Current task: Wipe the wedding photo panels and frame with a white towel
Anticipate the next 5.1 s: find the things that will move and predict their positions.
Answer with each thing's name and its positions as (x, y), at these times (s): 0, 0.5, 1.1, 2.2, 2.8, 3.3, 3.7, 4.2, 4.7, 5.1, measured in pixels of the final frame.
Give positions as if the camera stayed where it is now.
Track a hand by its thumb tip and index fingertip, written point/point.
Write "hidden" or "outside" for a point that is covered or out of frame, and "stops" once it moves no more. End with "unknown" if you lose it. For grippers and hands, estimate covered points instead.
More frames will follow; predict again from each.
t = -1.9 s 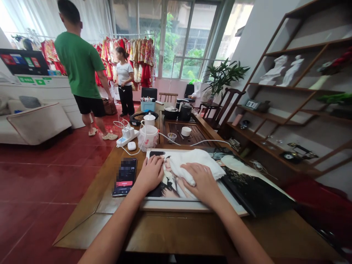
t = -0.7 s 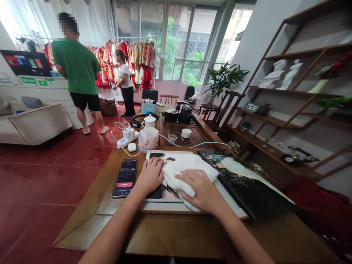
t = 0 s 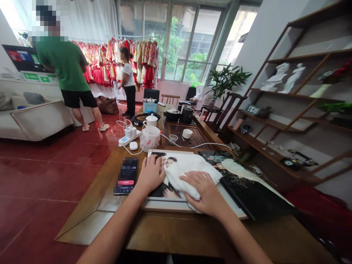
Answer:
white towel: (193, 173) (190, 158) (189, 162) (188, 162) (195, 172) (199, 166) (204, 173) (204, 166) (202, 165) (198, 162)
right hand: (187, 194)/(180, 179) (181, 169)/(178, 159) (183, 178)/(177, 165) (177, 176)/(173, 163) (184, 186)/(180, 172) (185, 178)/(183, 166) (190, 183)/(187, 170) (190, 176)/(188, 165) (188, 173)/(185, 162) (185, 174)/(182, 163)

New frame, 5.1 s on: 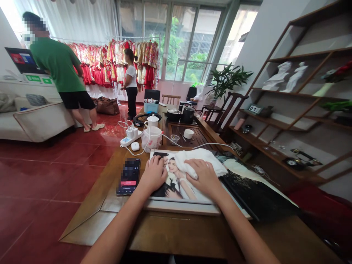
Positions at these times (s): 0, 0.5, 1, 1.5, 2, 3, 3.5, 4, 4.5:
white towel: (200, 162) (199, 164) (198, 164) (195, 169) (194, 167) (195, 170) (193, 163) (193, 163) (196, 170)
left hand: (165, 169)/(166, 161) (166, 168)/(166, 160) (176, 182)/(167, 159) (179, 193)/(167, 158) stops
right hand: (188, 174)/(184, 163) (186, 176)/(183, 164) (187, 178)/(183, 166) (185, 186)/(180, 173) (185, 184)/(180, 171) (187, 188)/(182, 175) (183, 179)/(179, 167) (184, 179)/(180, 166) (188, 188)/(184, 175)

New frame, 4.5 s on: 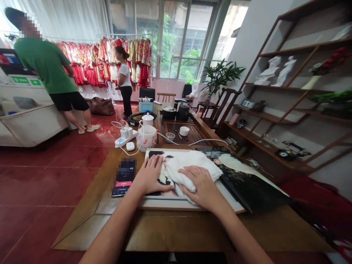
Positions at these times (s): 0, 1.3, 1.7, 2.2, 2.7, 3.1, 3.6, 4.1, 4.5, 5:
white towel: (191, 167) (190, 157) (192, 167) (190, 161) (190, 155) (196, 170) (193, 156) (191, 163) (191, 165) (192, 160)
right hand: (183, 185)/(179, 173) (178, 170)/(176, 159) (183, 184)/(179, 171) (180, 177)/(176, 164) (180, 167)/(177, 157) (185, 187)/(181, 174) (182, 171)/(178, 159) (183, 181)/(177, 168) (182, 184)/(177, 170) (181, 174)/(177, 162)

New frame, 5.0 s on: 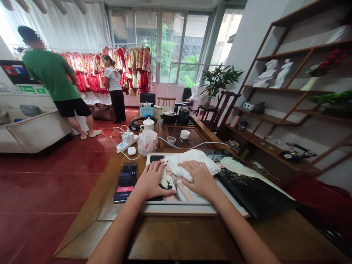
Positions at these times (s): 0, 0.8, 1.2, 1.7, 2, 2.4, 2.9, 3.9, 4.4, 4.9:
white towel: (193, 164) (197, 161) (202, 175) (198, 165) (201, 174) (195, 165) (194, 166) (195, 167) (195, 163) (197, 172)
right hand: (182, 178)/(178, 166) (186, 174)/(182, 163) (194, 194)/(187, 179) (188, 182)/(183, 170) (189, 191)/(185, 177) (182, 180)/(179, 168) (182, 181)/(179, 168) (183, 184)/(179, 170) (182, 178)/(179, 166) (185, 191)/(181, 177)

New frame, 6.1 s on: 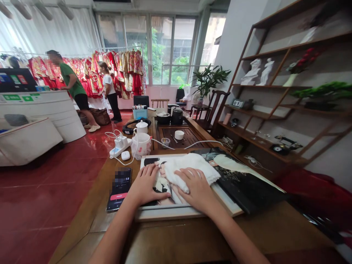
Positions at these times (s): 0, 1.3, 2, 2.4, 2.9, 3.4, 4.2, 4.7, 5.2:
white towel: (190, 170) (186, 165) (185, 163) (186, 170) (195, 172) (193, 162) (192, 164) (188, 174) (189, 174)
right hand: (177, 187)/(174, 174) (176, 182)/(172, 169) (174, 180)/(171, 168) (178, 187)/(173, 174) (185, 190)/(180, 176) (184, 173)/(179, 163) (179, 177)/(175, 165) (178, 193)/(173, 179) (179, 195)/(174, 179)

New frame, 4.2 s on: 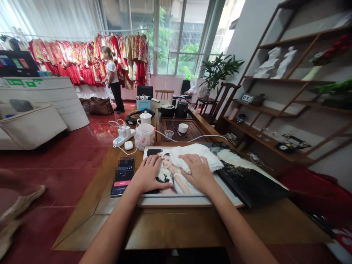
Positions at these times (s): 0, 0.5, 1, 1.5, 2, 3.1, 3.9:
white towel: (196, 157) (191, 166) (193, 166) (190, 156) (200, 166) (202, 160) (198, 172)
right hand: (182, 168)/(179, 157) (180, 184)/(176, 170) (181, 185)/(177, 171) (178, 169)/(176, 157) (187, 180)/(183, 167) (186, 171)/(184, 159) (181, 192)/(179, 175)

